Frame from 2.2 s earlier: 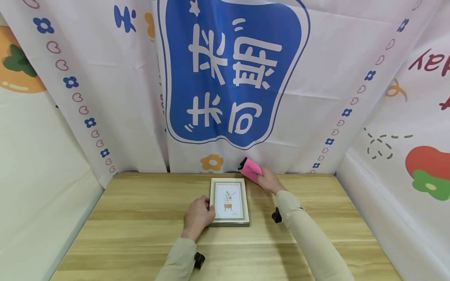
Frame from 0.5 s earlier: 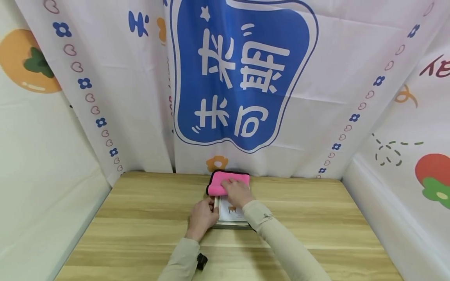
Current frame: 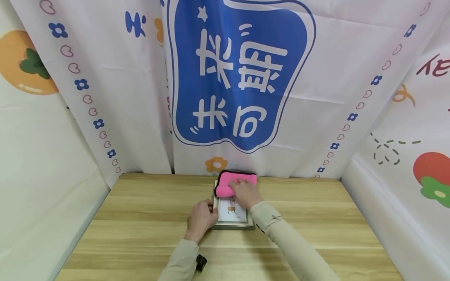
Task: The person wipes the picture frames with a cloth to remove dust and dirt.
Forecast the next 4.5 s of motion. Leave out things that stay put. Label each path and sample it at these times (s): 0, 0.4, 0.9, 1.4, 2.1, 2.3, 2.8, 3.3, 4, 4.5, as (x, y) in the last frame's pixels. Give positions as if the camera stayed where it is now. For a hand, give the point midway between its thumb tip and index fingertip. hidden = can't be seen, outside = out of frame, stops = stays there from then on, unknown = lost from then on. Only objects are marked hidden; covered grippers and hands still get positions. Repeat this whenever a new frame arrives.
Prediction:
pink cloth with black trim: (236, 183) (240, 184) (245, 184) (247, 183) (240, 166) (230, 167) (222, 179) (223, 184) (230, 184) (239, 185)
right hand: (227, 191) (231, 191) (238, 190) (239, 189) (236, 169) (227, 171) (213, 183) (214, 190) (223, 193) (231, 192)

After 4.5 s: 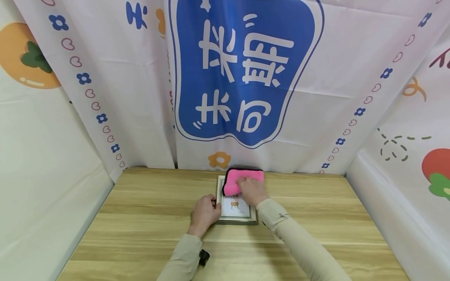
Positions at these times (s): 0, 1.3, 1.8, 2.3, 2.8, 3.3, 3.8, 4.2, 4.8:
pink cloth with black trim: (243, 180) (259, 172) (244, 174) (238, 180) (231, 179) (224, 182) (228, 174) (244, 169) (253, 166)
right hand: (234, 188) (257, 178) (240, 181) (230, 187) (224, 187) (218, 188) (226, 179) (243, 172) (254, 164)

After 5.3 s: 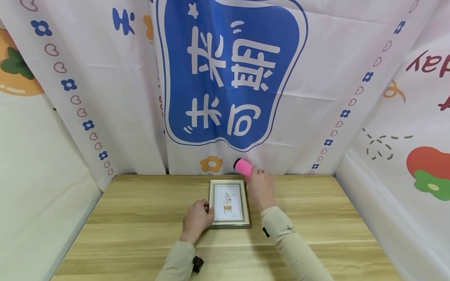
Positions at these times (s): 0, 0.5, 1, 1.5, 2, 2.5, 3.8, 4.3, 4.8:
pink cloth with black trim: (245, 169) (234, 187) (231, 188) (225, 190) (217, 190) (217, 193) (257, 178) (240, 187) (231, 194)
right hand: (243, 175) (226, 196) (222, 198) (219, 197) (212, 197) (213, 197) (254, 182) (236, 193) (227, 202)

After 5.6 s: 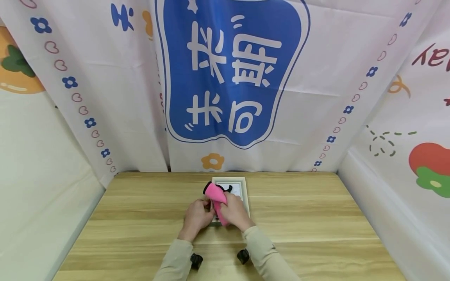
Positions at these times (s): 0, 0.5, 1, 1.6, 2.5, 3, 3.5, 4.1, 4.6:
pink cloth with black trim: (219, 199) (234, 189) (253, 174) (248, 178) (229, 182) (220, 185) (222, 188) (240, 177) (253, 173)
right hand: (215, 202) (231, 187) (250, 174) (245, 183) (225, 186) (217, 189) (217, 186) (237, 172) (251, 173)

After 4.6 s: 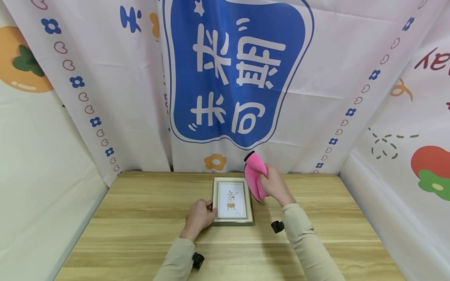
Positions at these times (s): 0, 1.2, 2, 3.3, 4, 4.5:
pink cloth with black trim: (255, 174) (234, 190) (219, 191) (253, 179) (248, 183) (237, 196)
right hand: (253, 173) (226, 197) (214, 198) (252, 178) (246, 189) (230, 205)

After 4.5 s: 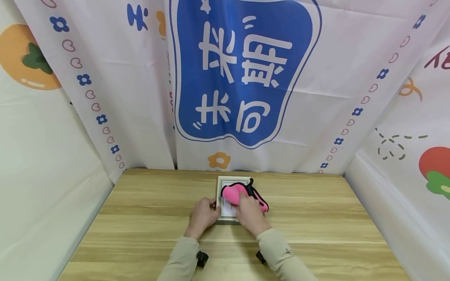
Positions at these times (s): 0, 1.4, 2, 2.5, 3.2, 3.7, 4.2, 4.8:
pink cloth with black trim: (240, 195) (241, 196) (272, 204) (250, 209) (235, 209) (223, 212) (229, 213) (263, 207)
right hand: (234, 203) (239, 195) (271, 201) (244, 216) (229, 217) (221, 218) (225, 211) (261, 205)

